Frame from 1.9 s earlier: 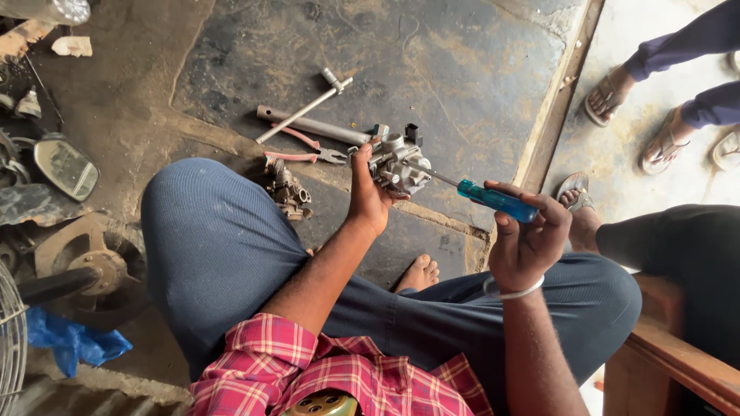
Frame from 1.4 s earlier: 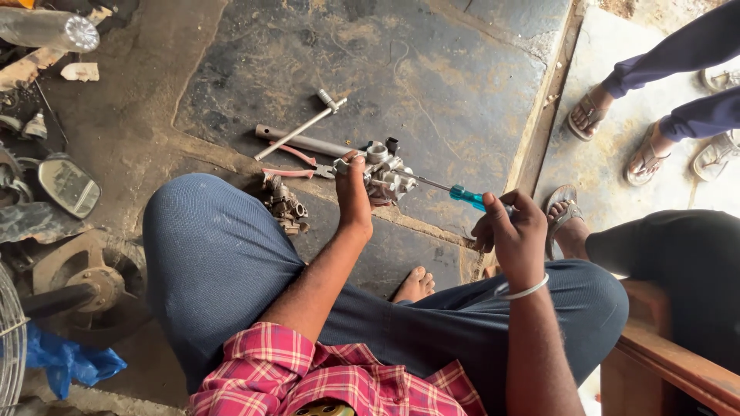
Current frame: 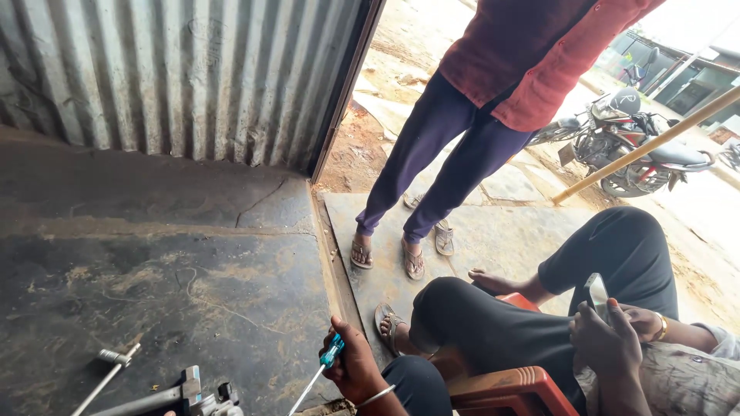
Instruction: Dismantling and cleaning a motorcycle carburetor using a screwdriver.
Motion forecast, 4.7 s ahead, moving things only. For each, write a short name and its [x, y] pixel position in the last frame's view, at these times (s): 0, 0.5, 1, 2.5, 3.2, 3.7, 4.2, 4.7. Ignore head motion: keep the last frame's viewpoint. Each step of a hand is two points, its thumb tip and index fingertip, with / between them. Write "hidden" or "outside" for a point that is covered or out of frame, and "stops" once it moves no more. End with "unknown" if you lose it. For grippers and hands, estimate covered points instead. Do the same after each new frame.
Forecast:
silver carburetor body: hidden outside hidden [221, 414] [225, 409] [239, 415] stops
blue-handled screwdriver: [327, 358] [266, 374] [328, 337] [278, 382] [302, 401] outside [287, 411] [281, 411]
right hand: [389, 307]/[387, 326] [601, 314]/[574, 320] [372, 344]/[365, 329] [292, 383]/[295, 371] outside/[301, 391] outside [282, 411]/outside outside/[286, 410]

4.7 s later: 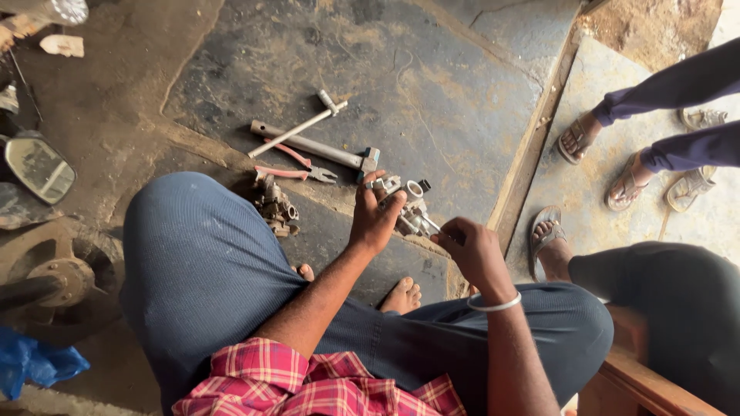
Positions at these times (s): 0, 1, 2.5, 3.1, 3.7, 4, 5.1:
silver carburetor body: [407, 203] [409, 206] [413, 210] [407, 201] [392, 200] [377, 185] [391, 166]
blue-handled screwdriver: [442, 232] [441, 233] [450, 272] [444, 271] [451, 275] [451, 268] [395, 302]
left hand: [402, 196]/[381, 173] [404, 197]/[382, 173] [402, 198]/[390, 180] [392, 192]/[385, 176] [357, 178]/[398, 169] [339, 175]/[374, 168] [350, 153]/[371, 151]
right hand: [434, 237]/[443, 234] [435, 232]/[441, 230] [431, 220]/[430, 219] [449, 221]/[448, 223] [416, 213]/[426, 224] [421, 212]/[426, 206] [401, 224]/[368, 227]

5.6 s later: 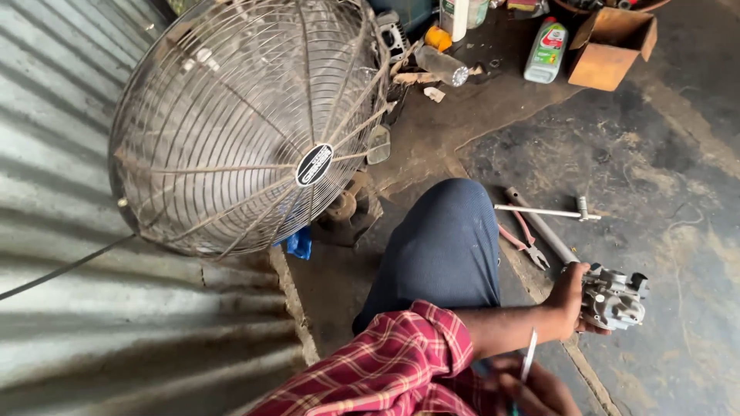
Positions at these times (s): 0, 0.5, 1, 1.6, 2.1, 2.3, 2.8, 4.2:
silver carburetor body: [613, 298] [630, 348] [637, 356] [622, 356] [615, 360] [621, 350] [635, 363] [645, 377]
blue-handled screwdriver: [523, 376] [660, 388] [667, 389] [646, 388] outside outside outside outside
metal carburetor float bowl: hidden hidden hidden hidden [613, 375] [618, 365] [621, 383] [620, 398]
left hand: [587, 263]/[605, 279] [602, 303]/[624, 328] [619, 311]/[627, 321] [610, 321]/[630, 348] [586, 315]/[624, 346] [592, 302]/[644, 343] [619, 322]/[666, 358] [633, 342]/[645, 357]
right hand: [509, 383]/[499, 367] [692, 370]/[682, 368] [632, 377]/[645, 372] [623, 395]/[634, 386] outside outside [651, 409]/[649, 399] [670, 412]/[668, 414]

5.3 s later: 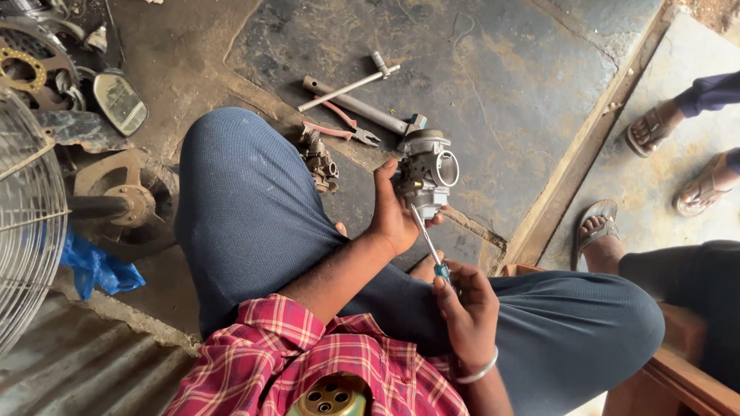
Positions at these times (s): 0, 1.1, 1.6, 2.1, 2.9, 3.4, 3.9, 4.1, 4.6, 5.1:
blue-handled screwdriver: [438, 265] [431, 264] [434, 264] [435, 271] [448, 262] [443, 256] [438, 251] stops
left hand: [388, 158]/[436, 173] [401, 162]/[431, 173] [403, 164]/[429, 170] [411, 169]/[428, 168] [425, 176]/[430, 167] [416, 169]/[410, 157] [426, 165]/[414, 150] [424, 166]/[413, 153] [431, 169]/[416, 153] [431, 166]/[412, 152]
right hand: [440, 282]/[445, 264] [432, 275]/[431, 256] [434, 275]/[431, 257] [448, 271]/[427, 261] [436, 268]/[451, 255] [442, 242]/[435, 249] [430, 242]/[426, 240] [433, 238]/[422, 236] [426, 232]/[430, 240] [425, 235]/[428, 233]

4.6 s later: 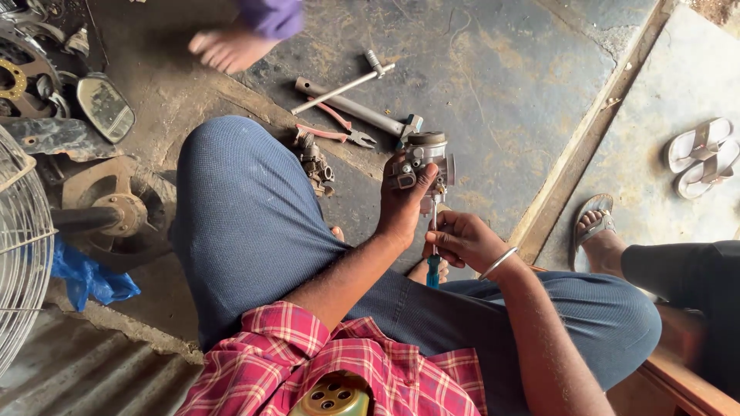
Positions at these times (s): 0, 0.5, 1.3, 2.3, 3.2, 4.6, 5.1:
silver carburetor body: [423, 165] [422, 163] [426, 163] [440, 147] [436, 144] [443, 152] [440, 163]
blue-handled screwdriver: [434, 251] [439, 247] [440, 257] [468, 186] [470, 201] [466, 207] [454, 235]
metal carburetor float bowl: [428, 202] [428, 201] hidden [445, 183] [440, 183] [444, 190] [438, 202]
left hand: [431, 170]/[416, 153] [431, 167]/[412, 152] [437, 170]/[425, 159] [447, 154]/[440, 150] [441, 151]/[436, 148] [447, 163]/[446, 156] [454, 170]/[454, 169]
right hand: [426, 233]/[431, 240] [426, 235]/[429, 233] [429, 234]/[436, 235] [470, 186]/[468, 184] [474, 202]/[465, 199] [467, 209]/[460, 207] [460, 238]/[442, 236]

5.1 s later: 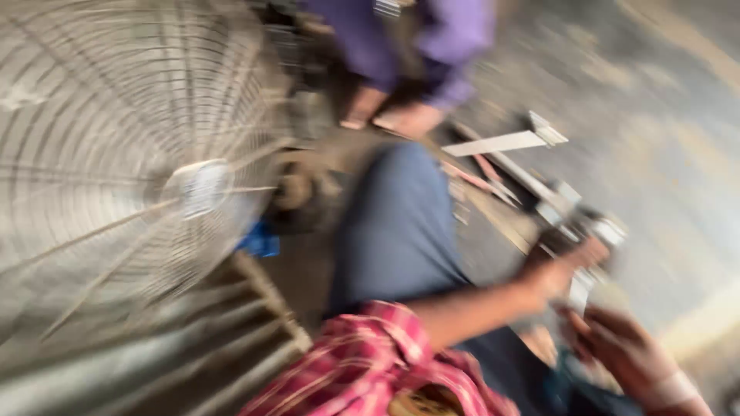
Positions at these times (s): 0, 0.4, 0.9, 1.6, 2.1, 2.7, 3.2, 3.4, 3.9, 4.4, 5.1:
silver carburetor body: [585, 240] [578, 250] [569, 240] [564, 238] [566, 238] [555, 227] [560, 229] [556, 227] [549, 225] [619, 250] [612, 288]
blue-handled screwdriver: [576, 318] [578, 339] [609, 300] [614, 305] [613, 308] [642, 324] [714, 339] [656, 298] [557, 259] [565, 285] [578, 326]
metal carburetor float bowl: [573, 276] [567, 284] [564, 280] [566, 282] [564, 285] [577, 290] [642, 298] [619, 297] hidden hidden hidden
left hand: [601, 252]/[598, 252] [587, 250]/[575, 235] [578, 250]/[564, 230] [574, 246]/[555, 229] [577, 246]/[569, 234] [556, 229]/[562, 231] [540, 223]/[582, 237] [535, 221]/[577, 235] [530, 222]/[567, 235] [590, 234]/[660, 275] [596, 267]/[616, 265]
right hand: [583, 323]/[560, 313] [592, 313]/[581, 316] [565, 281]/[581, 282] [570, 286]/[579, 288] [565, 290]/[578, 292] [588, 310]/[595, 307] [658, 313]/[667, 311] [619, 295]/[626, 298] [551, 268]/[562, 273] [567, 259]/[572, 257] [550, 276]/[554, 271]

